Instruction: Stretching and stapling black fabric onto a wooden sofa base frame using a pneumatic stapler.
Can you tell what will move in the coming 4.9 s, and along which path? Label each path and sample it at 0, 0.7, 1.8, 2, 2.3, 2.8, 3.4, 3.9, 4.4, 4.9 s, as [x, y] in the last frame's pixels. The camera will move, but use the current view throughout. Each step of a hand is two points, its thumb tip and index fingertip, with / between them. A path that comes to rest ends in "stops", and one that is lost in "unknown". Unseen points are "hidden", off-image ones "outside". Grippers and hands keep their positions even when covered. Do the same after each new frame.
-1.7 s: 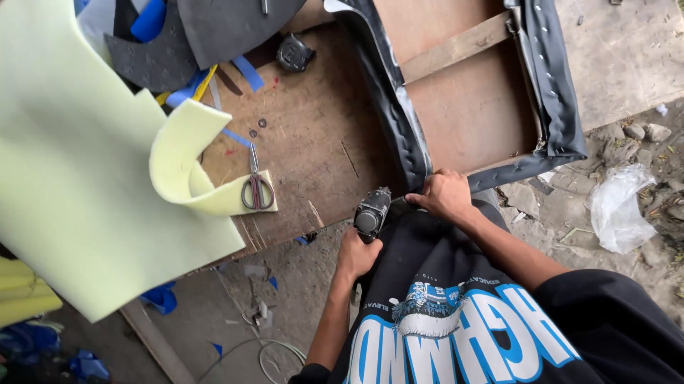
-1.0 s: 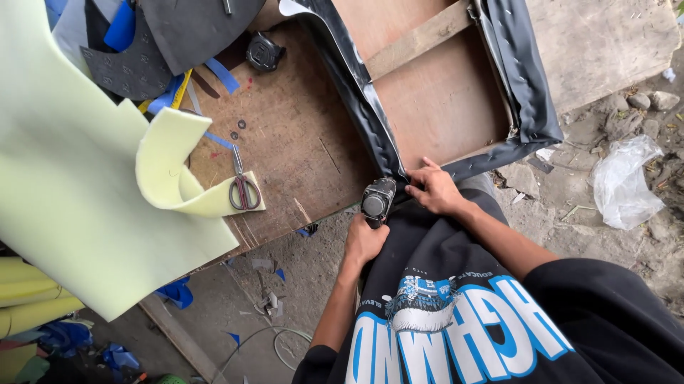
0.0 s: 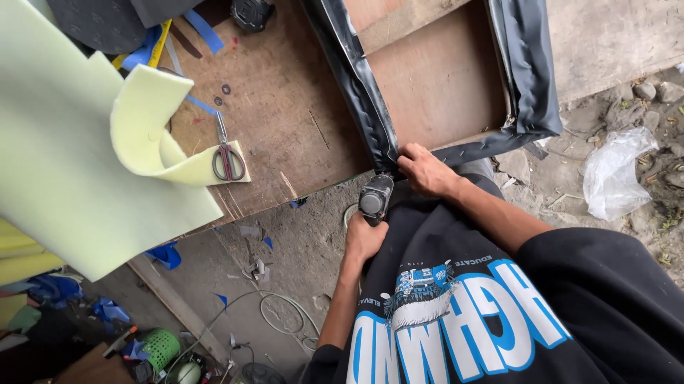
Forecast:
wooden sofa frame with black fabric: [422, 23] [420, 25] [449, 123] [484, 180] [481, 166] [479, 122] [493, 133] [488, 112] [477, 122] [476, 122]
black pneumatic stapler: [375, 198] [392, 199] [327, 151] [327, 151] [327, 151] [327, 151] [327, 151] [319, 150] [337, 146] [367, 169]
left hand: [380, 225]/[376, 227] [390, 221]/[386, 214] [277, 12]/outside [340, 5]/outside outside outside [301, 68]/[296, 65] [328, 170]/[306, 153] [337, 168]/[337, 163] [361, 190]/[360, 183]
right hand: [398, 169]/[405, 168] [418, 160]/[402, 145] [496, 258]/[506, 185] [535, 299]/[549, 225] [509, 72]/[509, 52] outside/[475, 12] [362, 80]/[381, 105] [348, 98]/[370, 104] [340, 97]/[363, 102] [338, 97]/[362, 101]

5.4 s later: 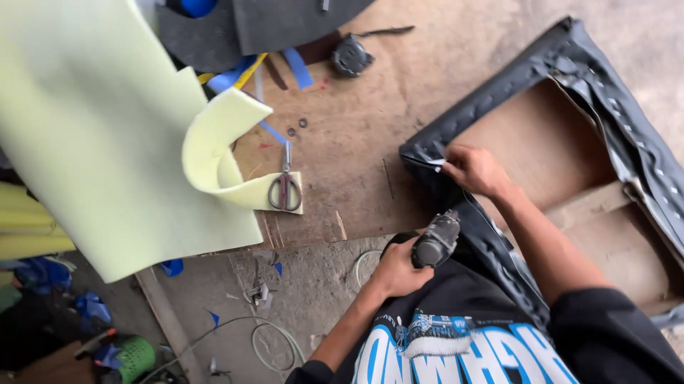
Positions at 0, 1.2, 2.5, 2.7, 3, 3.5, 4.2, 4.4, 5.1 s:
black pneumatic stapler: [436, 240] [399, 165] [389, 203] [384, 209] [389, 205] [378, 229] [358, 213] [332, 200] [372, 206]
strip of metal staples: [325, 4] outside [371, 183] hidden hidden hidden hidden hidden hidden
left hand: [427, 263]/[423, 263] [328, 15]/[316, 7] [370, 167]/[396, 158] [394, 190]/[431, 185] [398, 200]/[419, 195] [385, 247]/[389, 165] [350, 199]/[358, 203] [340, 210]/[336, 205] [378, 230]/[373, 241]
right hand: [441, 167]/[455, 164] [390, 188]/[398, 159] [380, 200]/[389, 180] [369, 213]/[382, 183] [368, 213]/[390, 182] [357, 243]/[375, 206] [360, 247]/[358, 216] [427, 196]/[455, 183] [440, 189]/[469, 178]

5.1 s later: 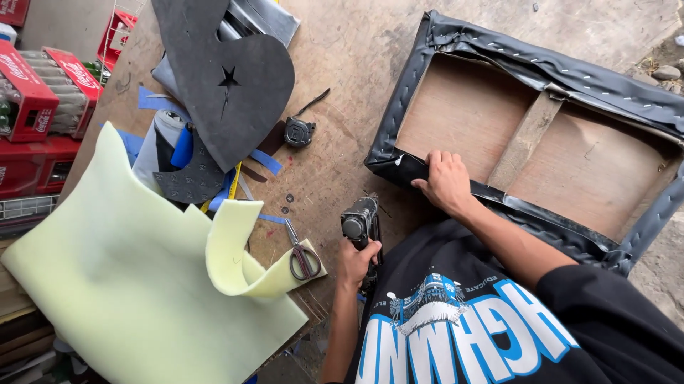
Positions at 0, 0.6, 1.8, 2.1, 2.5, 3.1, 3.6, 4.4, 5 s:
wooden sofa frame with black fabric: [526, 144] [526, 141] [531, 132] [526, 131] [524, 132] [526, 129] [524, 137] [529, 138] [529, 131]
black pneumatic stapler: [361, 224] [368, 214] [397, 159] [410, 170] [435, 184] [414, 196] [344, 171] [376, 145] [389, 158]
left hand: [378, 241]/[378, 252] [383, 234]/[381, 240] [401, 189]/[399, 195] [410, 197]/[410, 198] [431, 205]/[427, 201] [409, 218]/[407, 211] [357, 195]/[351, 201] [378, 170]/[376, 175] [390, 181]/[389, 189]
right hand: [415, 185]/[430, 163] [414, 185]/[425, 174] [405, 131]/[428, 137] [403, 131]/[426, 135] [403, 130]/[427, 134] [383, 135]/[394, 114] [391, 114]/[399, 120] stops

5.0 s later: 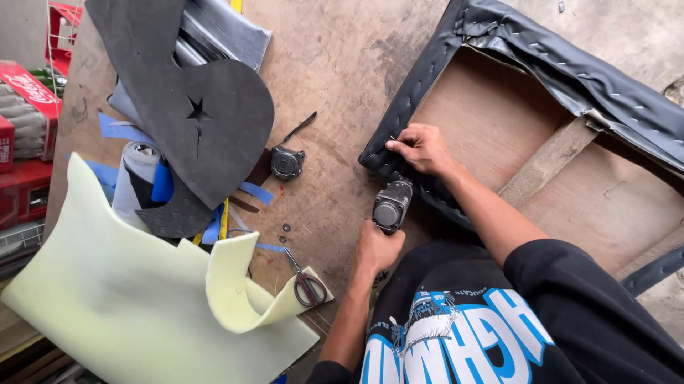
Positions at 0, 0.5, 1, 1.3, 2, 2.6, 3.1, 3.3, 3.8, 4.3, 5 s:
wooden sofa frame with black fabric: [547, 162] [546, 160] [546, 161] [540, 162] [548, 167] [544, 166] [544, 166] [544, 166] [544, 166] [533, 155] [539, 66]
black pneumatic stapler: [391, 207] [350, 236] [360, 250] stops
scissors with dark red handles: [305, 283] [305, 283] [303, 276] [294, 276] [364, 148] [373, 165] [441, 203] [486, 230] [463, 184] [405, 191] [408, 276]
black fabric strip with pale backing: hidden hidden hidden hidden hidden hidden [423, 228] [452, 271] [380, 286] stops
left hand: [395, 232]/[393, 238] [375, 250]/[351, 232] [314, 283]/[301, 284] [313, 276]/[304, 279] [348, 145]/[368, 124] [369, 150]/[367, 149] [435, 187]/[436, 181] [477, 213]/[477, 207] [465, 201]/[452, 182] [429, 196]/[407, 190] [426, 280]/[412, 262]
right hand: [387, 145]/[398, 149] [391, 154]/[404, 146] [385, 153]/[400, 135] [384, 151]/[388, 147] [383, 168]/[383, 167] [375, 182]/[372, 181] [366, 241]/[362, 240] [357, 287]/[347, 288] [624, 229]/outside outside/[630, 234] [554, 214]/[567, 199]

